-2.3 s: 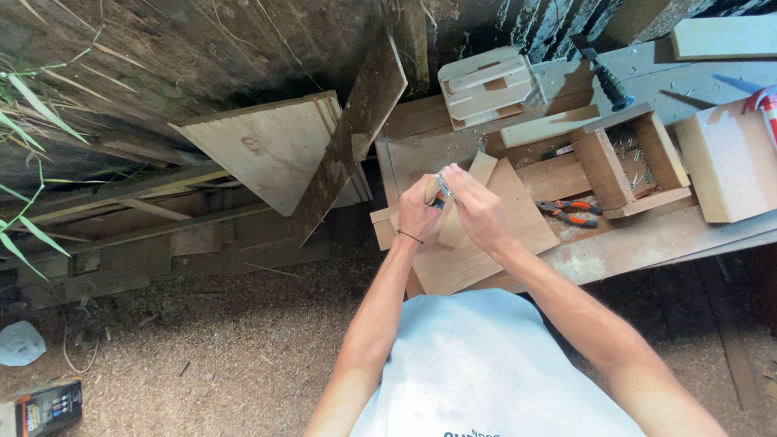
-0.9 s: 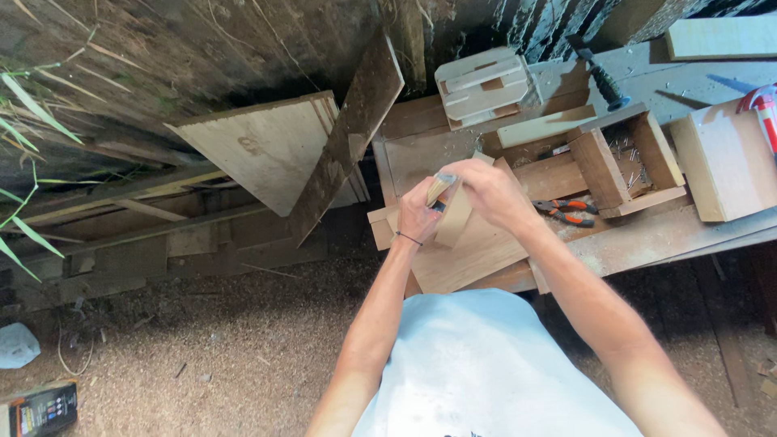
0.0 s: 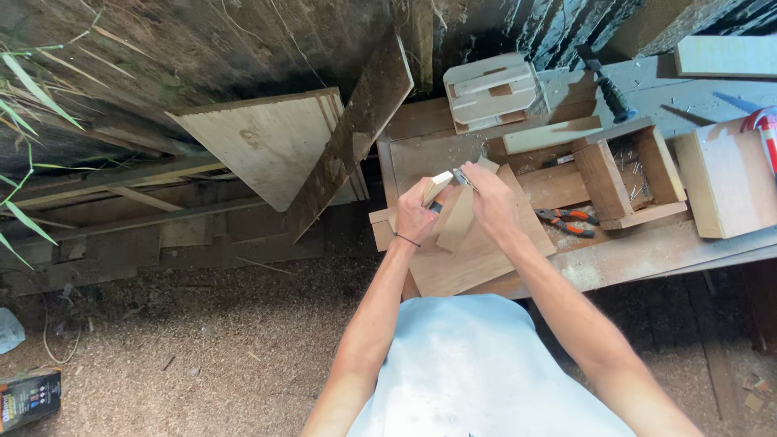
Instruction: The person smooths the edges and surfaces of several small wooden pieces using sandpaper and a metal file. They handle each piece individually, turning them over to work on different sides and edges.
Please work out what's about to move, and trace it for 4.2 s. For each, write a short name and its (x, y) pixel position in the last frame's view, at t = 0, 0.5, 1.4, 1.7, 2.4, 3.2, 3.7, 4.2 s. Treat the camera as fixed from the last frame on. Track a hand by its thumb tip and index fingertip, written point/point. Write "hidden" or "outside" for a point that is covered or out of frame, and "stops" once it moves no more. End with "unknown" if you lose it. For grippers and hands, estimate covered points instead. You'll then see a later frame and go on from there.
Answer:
light wooden strip: (435, 189) (424, 176) (411, 189) (400, 204) (385, 201) stops
folded dark sandpaper: (460, 177) (472, 169) (475, 186) (465, 190) (396, 194) (398, 196) hidden hidden
left hand: (446, 191)/(440, 182) (436, 191)/(425, 164) (398, 214)/(386, 200) (387, 207)/(367, 196) (397, 205)/(386, 192) stops
right hand: (471, 186)/(458, 166) (486, 181)/(477, 158) (474, 188)/(470, 171) (455, 192)/(454, 175) (404, 202)/(391, 180) (411, 209)/(393, 182) (405, 199)/(399, 179) (408, 200)/(401, 181)

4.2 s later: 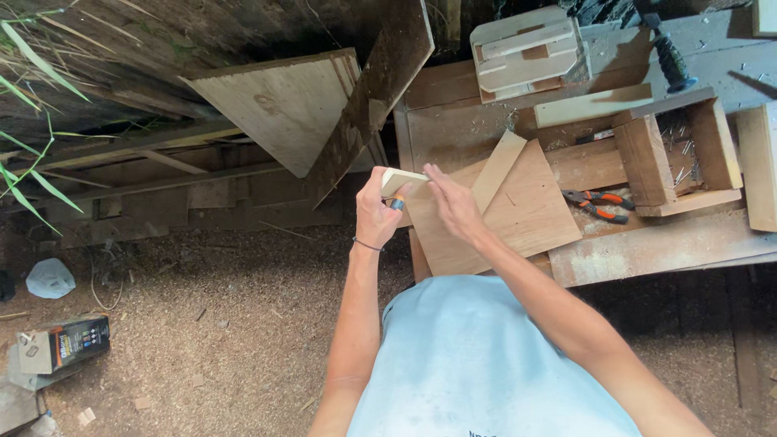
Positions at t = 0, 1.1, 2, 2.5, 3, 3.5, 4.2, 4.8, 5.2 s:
light wooden strip: (403, 183) (397, 189) (412, 188) (405, 189) (403, 196) (405, 204) (409, 202) (411, 195) (404, 197)
left hand: (406, 185)/(395, 174) (402, 191)/(389, 184) (399, 196)/(391, 182) (396, 190)/(382, 184) (391, 200)/(379, 195) (392, 215)/(382, 207) (399, 212)/(387, 206) (398, 211)/(393, 194) (404, 205)/(394, 187)
right hand: (424, 183)/(417, 161) (420, 186)/(412, 168) (410, 192)/(400, 172) (429, 182)/(423, 167) (411, 195)/(403, 181) (417, 200)/(406, 185) (409, 208)/(395, 188) (412, 194)/(400, 177) (410, 193)/(397, 177)

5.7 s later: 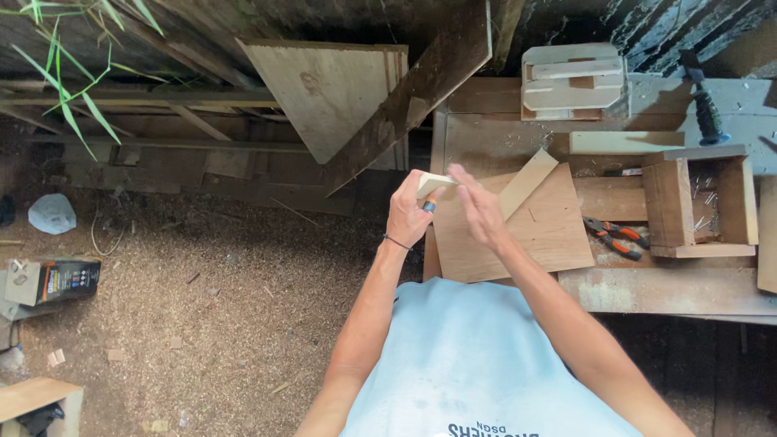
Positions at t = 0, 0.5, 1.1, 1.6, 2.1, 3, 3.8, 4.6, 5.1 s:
light wooden strip: (436, 185) (445, 180) (438, 170) (488, 168) (478, 189) (470, 193) (464, 201) stops
folded dark sandpaper: hidden hidden (461, 185) (514, 153) (521, 164) (511, 190) (518, 180) (518, 170) (501, 176)
left hand: (437, 191)/(431, 178) (440, 183)/(428, 174) (446, 173)/(425, 146) (491, 180)/(493, 156) (511, 193)/(496, 159) (504, 197)/(490, 164) (504, 203)/(489, 171) (504, 203)/(490, 168) (497, 198)/(486, 167)
right hand: (463, 188)/(454, 171) (471, 182)/(467, 168) (473, 173)/(459, 160) (522, 164)/(519, 142) (527, 170)/(524, 148) (517, 174)/(510, 159) (533, 171)/(521, 155) (517, 181)/(516, 156) (505, 191)/(505, 167)

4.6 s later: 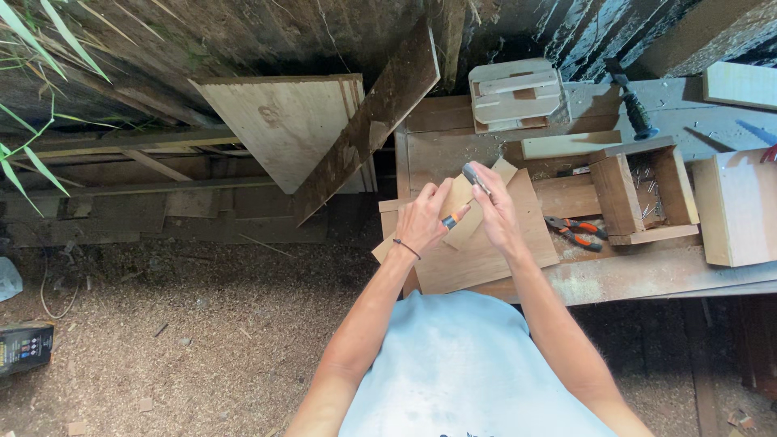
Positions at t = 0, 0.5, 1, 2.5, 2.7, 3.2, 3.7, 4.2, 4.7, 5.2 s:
light wooden strip: (430, 212) (425, 214) (421, 217) (417, 198) (427, 203) (418, 197) (436, 204) (428, 208) (410, 193) (431, 162)
folded dark sandpaper: (475, 178) (460, 185) (454, 186) (478, 177) (469, 188) (482, 183) (431, 152) (427, 175) (469, 218) (528, 215)
left hand: (467, 210)/(449, 179) (460, 207)/(446, 179) (459, 211)/(448, 181) (447, 193)/(432, 160) (457, 199)/(444, 168) (386, 160)/(420, 152) (421, 167)/(426, 164) (406, 162)/(416, 169) (363, 162)/(373, 163) (396, 169)/(396, 172)
right hand: (475, 189)/(471, 166) (466, 199)/(463, 177) (464, 203)/(458, 179) (489, 175)/(478, 158) (477, 175)/(462, 160) (492, 183)/(481, 167) (438, 167)/(434, 140) (433, 189)/(428, 161) (481, 220)/(469, 205) (540, 208)/(526, 198)

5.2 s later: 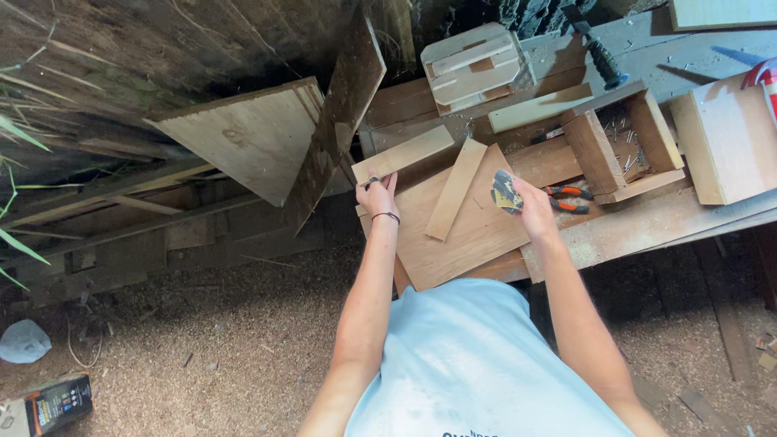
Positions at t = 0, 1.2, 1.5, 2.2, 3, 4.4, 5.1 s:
light wooden strip: (403, 154) (439, 143) stops
light wooden strip: (456, 189) (473, 152) (465, 160) (465, 167) (476, 174) (473, 171) (442, 168)
folded dark sandpaper: (506, 192) (522, 150) (480, 150) (484, 141) hidden (490, 177) (490, 177)
orange and black pliers: (563, 198) (563, 198) (563, 198) (563, 198) (563, 198) (537, 189) (480, 184)
left hand: (370, 168)/(371, 170) (476, 172)/(460, 142) (484, 168)/(462, 146) (486, 170)/(464, 154) (497, 182)/(476, 161) (486, 181)/(462, 163) (450, 171)/(447, 156)
right hand: (517, 183)/(502, 175) (533, 153)/(529, 136) (490, 167)/(487, 137) (485, 161)/(487, 128) (505, 184)/(499, 159) (540, 206)/(545, 178) (480, 203)/(476, 186)

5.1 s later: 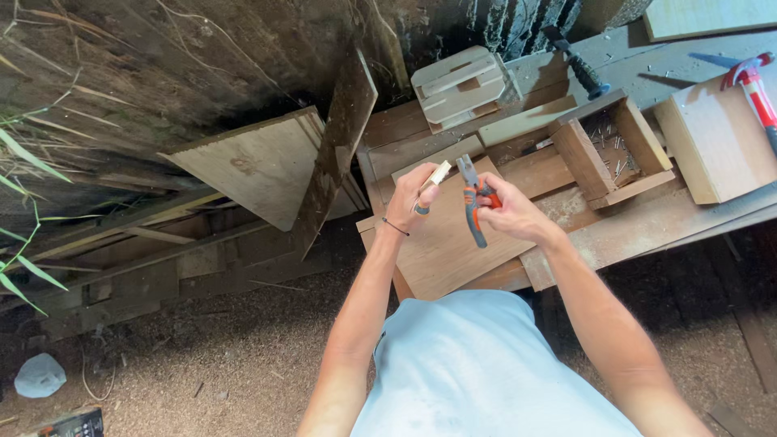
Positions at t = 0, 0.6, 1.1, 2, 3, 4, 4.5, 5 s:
light wooden strip: (433, 181) (425, 192) (423, 192) (421, 197) (414, 196) (403, 205) (399, 209) (386, 221)
orange and black pliers: (475, 197) (467, 180) (460, 204) (468, 207) (480, 180) (481, 161) (474, 176) (464, 194)
left hand: (443, 185)/(440, 172) (433, 209)/(430, 187) (430, 209)/(423, 189) (444, 212)/(425, 191) (438, 204)/(418, 199) (444, 213)/(428, 203) (438, 224)/(422, 219) (430, 234)/(407, 233)
right hand: (475, 214)/(470, 198) (467, 198)/(469, 185) (454, 202)/(457, 199) (466, 216)/(471, 210) (476, 190)/(471, 173) (503, 170)/(482, 149) (477, 190)/(477, 170) (468, 204)/(466, 181)

